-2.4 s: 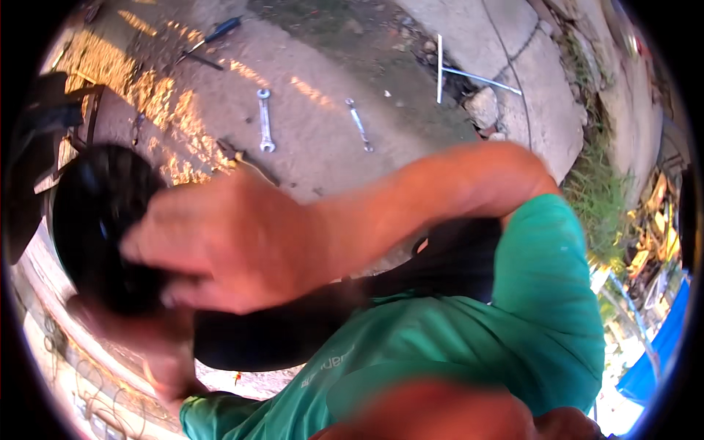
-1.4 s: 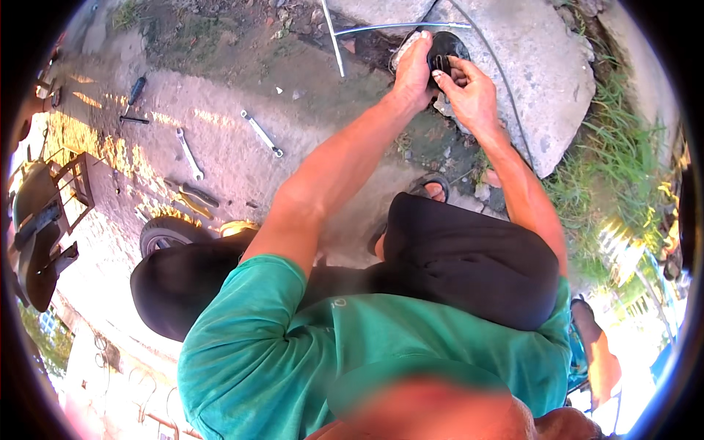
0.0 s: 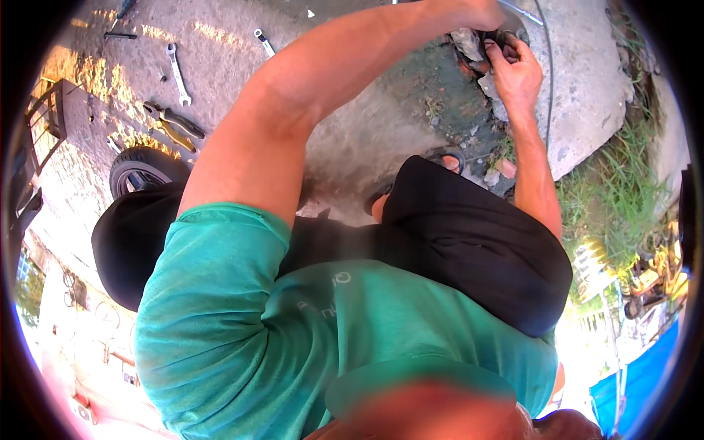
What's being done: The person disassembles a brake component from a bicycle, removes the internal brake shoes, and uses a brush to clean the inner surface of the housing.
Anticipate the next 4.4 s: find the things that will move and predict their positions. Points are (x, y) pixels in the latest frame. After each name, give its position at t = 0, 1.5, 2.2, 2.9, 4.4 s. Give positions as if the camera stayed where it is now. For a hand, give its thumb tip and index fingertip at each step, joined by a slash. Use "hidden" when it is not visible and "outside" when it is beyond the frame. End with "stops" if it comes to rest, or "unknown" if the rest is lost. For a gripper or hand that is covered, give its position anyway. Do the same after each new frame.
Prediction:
yellow and black handled pliers: (173, 123) (176, 118) outside (508, 30) (468, 22)
left hand: (504, 17)/(485, 13) (188, 116)/(168, 121) (346, 12)/outside (466, 38)/(478, 15) (451, 26)/(453, 6)

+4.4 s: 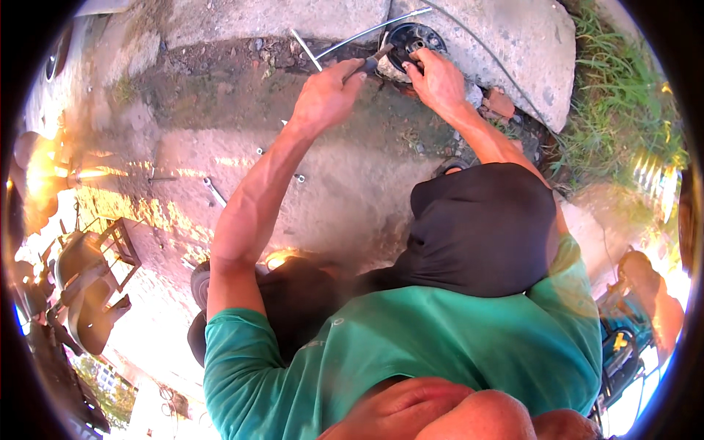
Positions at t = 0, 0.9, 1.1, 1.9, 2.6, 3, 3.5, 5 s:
black round drum brake assembly: (414, 46) (411, 47) (417, 47) (414, 46) (412, 44) (432, 50) (436, 52) (395, 55)
yellow and black handled pliers: (370, 64) (386, 69) (388, 36) hidden hidden (321, 132) stops
left hand: (362, 76)/(357, 59) (378, 81)/(373, 62) (381, 54)/(371, 35) (402, 44)/(398, 55) (391, 33)/(402, 41) (406, 47)/(415, 48) (420, 66)/(420, 56) (395, 73)/(384, 61)
right hand: (408, 65)/(413, 56) (404, 68)/(412, 60) (407, 67)/(415, 60) (409, 67)/(417, 58) (421, 50)/(422, 44) (445, 50)/(444, 47) (450, 58)/(451, 51) (429, 69)/(412, 52)

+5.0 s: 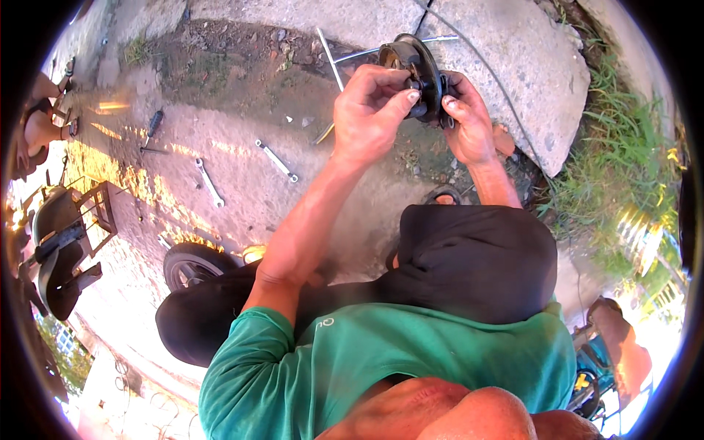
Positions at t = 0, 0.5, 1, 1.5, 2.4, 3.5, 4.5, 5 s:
black round drum brake assembly: (417, 77) (411, 81) (404, 87) (415, 98) (418, 97) (427, 86) (415, 91) (407, 82)
yellow and black handled pliers: (327, 133) (327, 133) (327, 133) (327, 133) (327, 133) (434, 99) (411, 102) (327, 191)
left hand: (414, 95)/(406, 81) (411, 96)/(399, 83) (406, 96)/(398, 82) (422, 112)/(416, 99) (360, 116)/(349, 88) (411, 134)/(417, 93) (394, 148)/(409, 111) (321, 197)/(331, 172)
right hand: (447, 98)/(434, 77) (440, 92)/(429, 78) (437, 86)/(422, 84) (449, 89)/(407, 85) (459, 78)/(416, 68) (463, 77)/(430, 62) (455, 78)/(420, 68) (450, 69)/(417, 59)

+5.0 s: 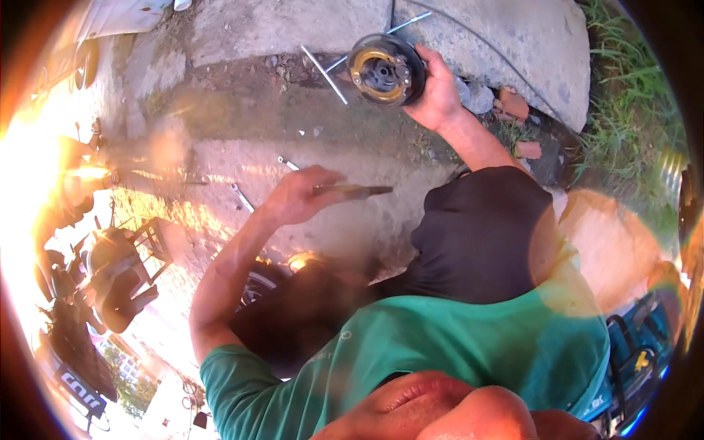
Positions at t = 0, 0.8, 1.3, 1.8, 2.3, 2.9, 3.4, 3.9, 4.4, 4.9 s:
black round drum brake assembly: (386, 71) (357, 94) (343, 95) (312, 91) (219, 93) (164, 214) (183, 240) (189, 238) (196, 225) (213, 219)
left hand: (335, 196)/(341, 172) (358, 117)/(343, 106) (335, 111)/(332, 96) (307, 121)/(297, 95) (222, 135)/(211, 97) (182, 229)/(166, 211) (201, 253)/(187, 241) (205, 248)/(194, 237) (211, 241)/(197, 231) (220, 238)/(210, 222)
right hand: (421, 46)/(387, 47) (370, 78)/(340, 65) (368, 103)/(345, 72) (343, 102)/(319, 80) (255, 119)/(245, 77) (172, 225)/(172, 203) (196, 246)/(190, 232) (199, 244)/(196, 231) (202, 238)/(185, 195) (206, 227)/(208, 196)

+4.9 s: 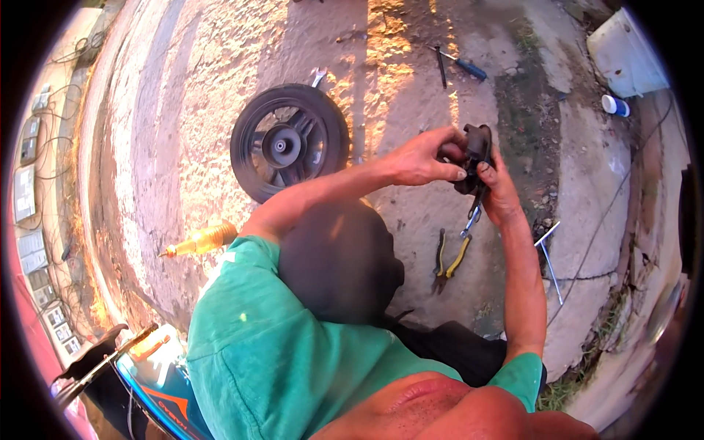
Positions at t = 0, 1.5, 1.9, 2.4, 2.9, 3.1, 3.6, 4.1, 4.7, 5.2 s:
black round drum brake assembly: (475, 159) (388, 23) (375, 22) outside outside outside outside outside (367, 0) outside
left hand: (463, 177)/(467, 148) (384, 30)/(408, 29) (355, 14)/(377, 15) outside outside outside outside outside outside outside
right hand: (481, 164)/(479, 135) (369, 43)/(404, 13) (393, 34)/(406, 8) (385, 2)/outside (389, 1)/outside (387, 0)/outside outside (385, 1)/(384, 4) (385, 5)/(380, 10) (391, 7)/(384, 3)

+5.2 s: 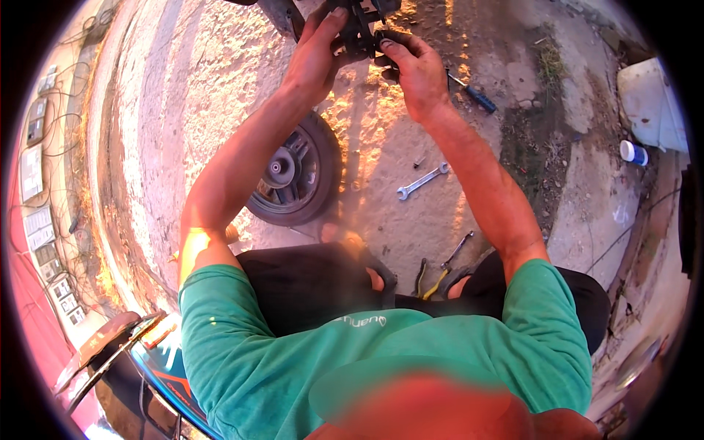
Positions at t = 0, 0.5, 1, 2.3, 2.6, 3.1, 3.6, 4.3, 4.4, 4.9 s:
left hand: (337, 9)/(346, 1) (334, 11)/(347, 4) (335, 13)/(345, 7) (344, 49)/(357, 33) (345, 47)/(355, 35) (344, 50)/(355, 36) (343, 51)/(353, 38) (335, 55)/(348, 39) (333, 57)/(346, 40) (327, 58)/(341, 40)
right hand: (385, 44)/(378, 35) (380, 48)/(377, 34) (384, 53)/(380, 40) (378, 57)/(379, 36) (381, 57)/(377, 38) (379, 58)/(380, 35) (384, 58)/(379, 35) (400, 21)/(403, 10) (389, 24)/(395, 17) (391, 1)/(389, 5)

